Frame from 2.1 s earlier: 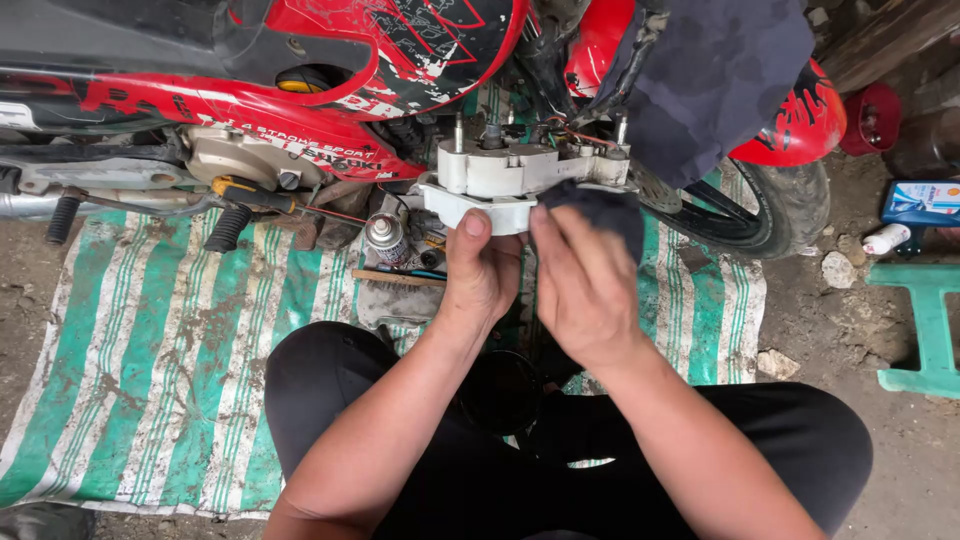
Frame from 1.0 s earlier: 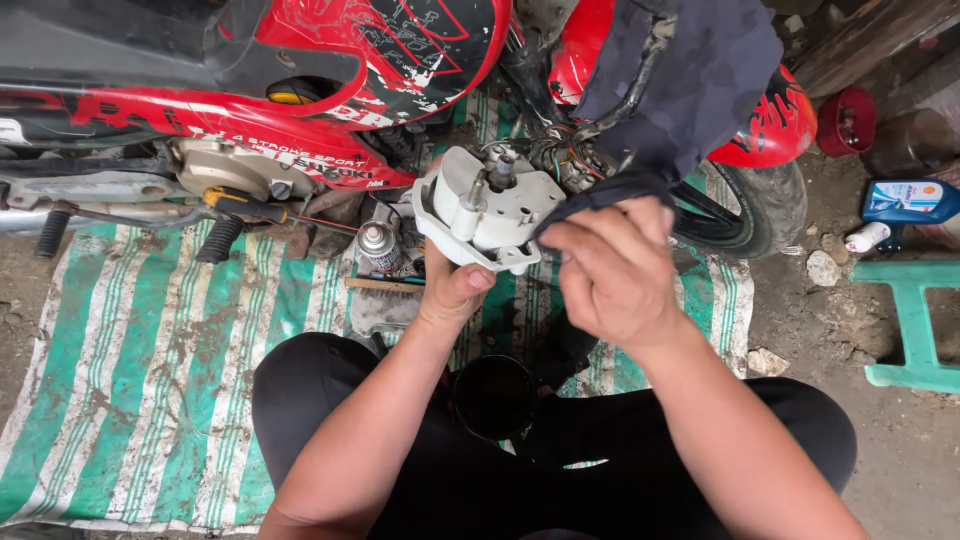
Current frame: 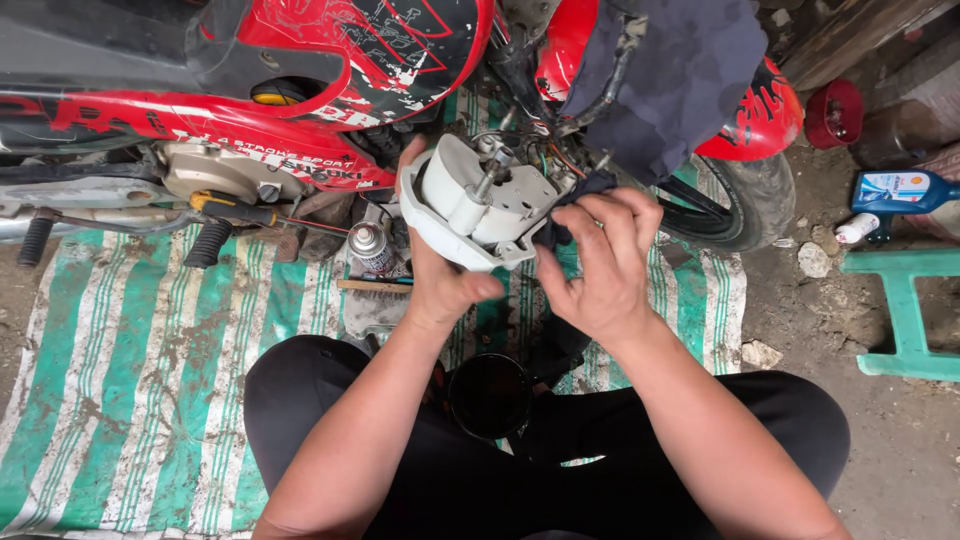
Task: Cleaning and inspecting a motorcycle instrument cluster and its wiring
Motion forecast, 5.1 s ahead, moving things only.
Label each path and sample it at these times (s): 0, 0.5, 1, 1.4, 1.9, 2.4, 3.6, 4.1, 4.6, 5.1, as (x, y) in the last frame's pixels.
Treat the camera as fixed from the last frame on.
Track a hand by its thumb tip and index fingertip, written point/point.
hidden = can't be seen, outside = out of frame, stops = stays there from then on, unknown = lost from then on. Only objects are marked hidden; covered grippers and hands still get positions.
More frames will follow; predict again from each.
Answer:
white instrument cluster with wiring: (483, 202) (487, 216) (468, 208) (465, 207) (465, 204) (457, 205) (447, 196) (458, 193) (463, 201) (462, 203)
dark navy cleaning rag: (578, 202) (575, 212) (603, 284) (550, 223) (538, 246) (605, 248) (565, 246) (527, 282) (563, 286) (532, 288)
left hand: (507, 296)/(422, 146) (557, 284)/(430, 160) (523, 268)/(434, 167) (535, 266)/(405, 155) (543, 264)/(406, 157) (521, 266)/(404, 159) (430, 204)/(417, 175) (407, 185)/(440, 177) (403, 185)/(448, 183) (388, 179)/(454, 190)
right hand: (531, 239)/(548, 207) (567, 232)/(570, 223) (682, 229)/(675, 214) (550, 236)/(547, 201) (551, 240)/(539, 221) (626, 248)/(628, 227) (578, 231)/(548, 226) (557, 240)/(546, 199) (580, 241)/(548, 233) (548, 244)/(534, 232)

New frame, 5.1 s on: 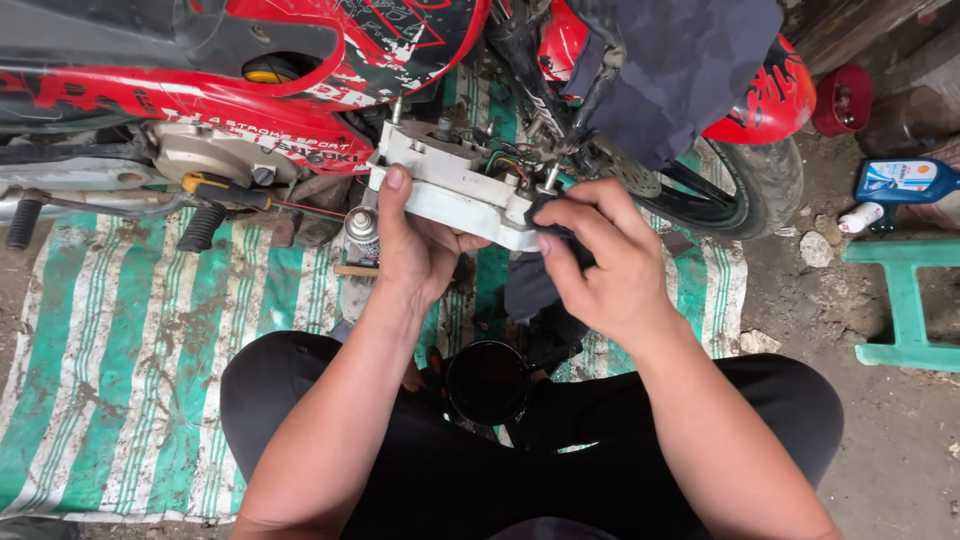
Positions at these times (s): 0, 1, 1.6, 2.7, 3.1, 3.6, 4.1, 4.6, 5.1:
white instrument cluster with wiring: (461, 186) (443, 177) (466, 191) (471, 187) (472, 187) (481, 191) (482, 203) (492, 208) (490, 205)
dark navy cleaning rag: (533, 278) (576, 270) (500, 377) hidden hidden hidden hidden hidden hidden
left hand: (383, 159)/(452, 172) (381, 162)/(426, 155) (392, 180)/(412, 164) (405, 175)/(446, 151) (411, 178)/(450, 160) (412, 179)/(460, 172) (390, 147)/(478, 190) (401, 146)/(484, 191) (399, 145)/(482, 188)
right hand: (550, 231)/(536, 218) (606, 217)/(582, 212) (511, 382)/(503, 360) (500, 402)/(484, 391) (507, 427)/(507, 416) (493, 415)/(482, 395) (474, 401)/(478, 401) (479, 414)/(482, 410) (471, 391)/(484, 394)

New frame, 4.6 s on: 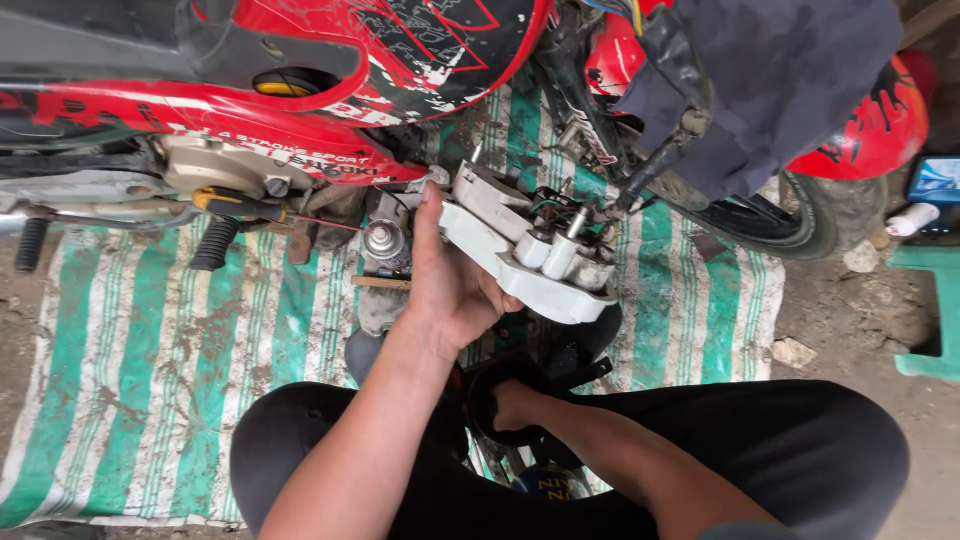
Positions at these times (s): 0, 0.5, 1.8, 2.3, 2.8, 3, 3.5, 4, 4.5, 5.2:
white instrument cluster with wiring: (522, 245) (520, 241) (496, 234) (496, 227) (484, 227) (484, 229) (481, 230) (486, 227) (477, 216) (482, 235)
dark navy cleaning rag: hidden hidden hidden (516, 396) (624, 267) (645, 275) (681, 264) (637, 284) (536, 241) (549, 269)
left hand: (418, 177)/(512, 221) (415, 175)/(509, 217) (462, 184)/(505, 220) (472, 180)/(526, 206) (467, 191)/(516, 214) (467, 188)/(516, 213) (466, 187)/(509, 216) (467, 185)/(512, 218) (467, 186)/(505, 205) (484, 199)/(516, 228)
right hand: (494, 423)/(497, 416) (487, 403)/(500, 404) (495, 401)/(487, 382) (515, 408)/(505, 388) (613, 291)/(620, 227) (701, 262)/(656, 209) (733, 234)/(683, 229) (707, 257)/(704, 252) (504, 303)/(514, 256) (547, 300)/(540, 278)

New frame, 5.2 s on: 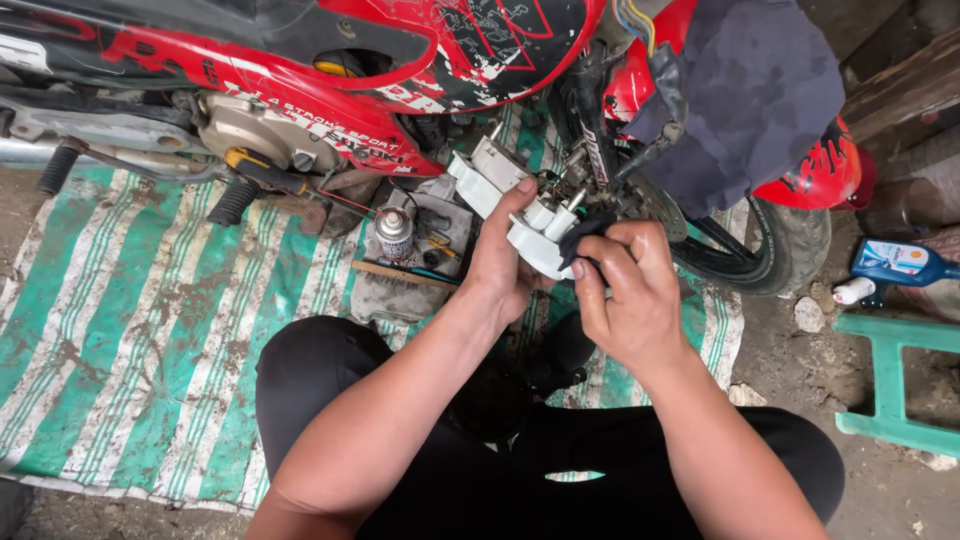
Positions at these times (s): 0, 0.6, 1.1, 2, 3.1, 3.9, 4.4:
white instrument cluster with wiring: (521, 213) (514, 201) (506, 200) (500, 194) (487, 185) (494, 187) (521, 213)
dark navy cleaning rag: (582, 237) (601, 276) (584, 293) (589, 289) (605, 328) (571, 311) (573, 319)
left hand: (531, 179)/(547, 215) (513, 162)/(536, 202) (519, 168)/(536, 200) (525, 183)/(519, 192) (505, 200)/(511, 191) (518, 184)/(508, 181) (508, 165)/(543, 188)
right hand: (576, 262)/(572, 244) (620, 240)/(603, 232) (579, 250)/(573, 241) (571, 257)/(583, 245) (586, 262)/(589, 259) (572, 258)/(557, 254) (606, 265)/(575, 261)

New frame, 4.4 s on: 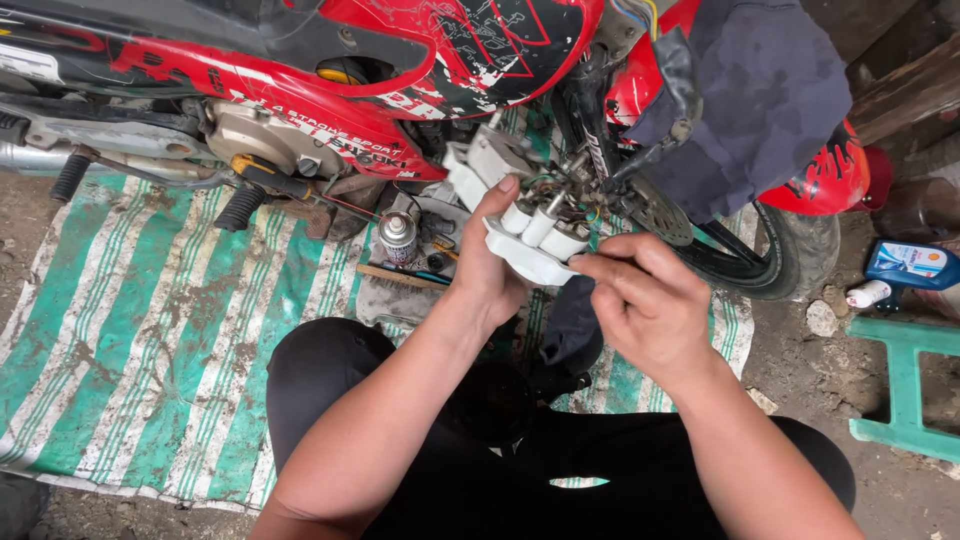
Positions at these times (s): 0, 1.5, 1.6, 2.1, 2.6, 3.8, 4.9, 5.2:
white instrument cluster with wiring: (522, 213) (558, 234) (549, 232) (540, 225) (526, 220) (526, 225) (492, 175) (488, 180)
dark navy cleaning rag: (573, 318) (584, 326) (587, 317) (641, 279) (624, 229) (609, 216) (590, 279) (604, 273)
left hand: (507, 165)/(543, 188) (544, 182)/(584, 228) (534, 179)/(579, 225) (510, 174)/(588, 208) (490, 180)/(589, 214) (514, 192)/(595, 222) (492, 204)/(513, 179) (522, 240)/(492, 173)
right hand: (605, 264)/(574, 260) (618, 267)/(599, 273) (630, 257)/(609, 260) (722, 259)/(740, 244) (599, 284)/(584, 256) (596, 248)/(600, 213) (562, 264)/(591, 217) (583, 275)/(605, 236)

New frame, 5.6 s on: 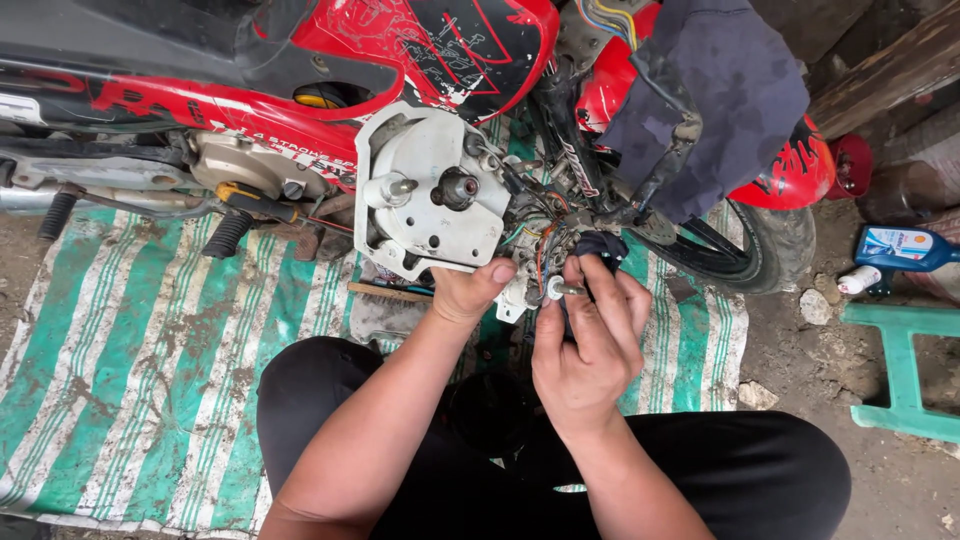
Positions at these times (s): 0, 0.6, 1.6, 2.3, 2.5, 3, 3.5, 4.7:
white instrument cluster with wiring: (462, 210) (451, 193) (453, 201) (459, 180) (457, 181) (456, 182) (465, 195) (458, 184)
dark navy cleaning rag: (597, 249) (616, 310) (567, 251) (560, 287) (553, 286) (645, 294) (580, 265) (538, 299)
left hand: (524, 270)/(478, 204) (475, 254)/(448, 196) (497, 256)/(460, 187) (498, 240)/(475, 185) (499, 238)/(474, 181) (518, 248)/(484, 192) (539, 261)/(495, 224) (488, 213)/(467, 180)
right hand: (551, 293)/(556, 267) (643, 321)/(654, 264) (547, 304)/(540, 251) (576, 298)/(557, 234) (559, 305)/(552, 243) (677, 279)/(683, 234) (553, 293)/(545, 268) (535, 297)/(532, 277)

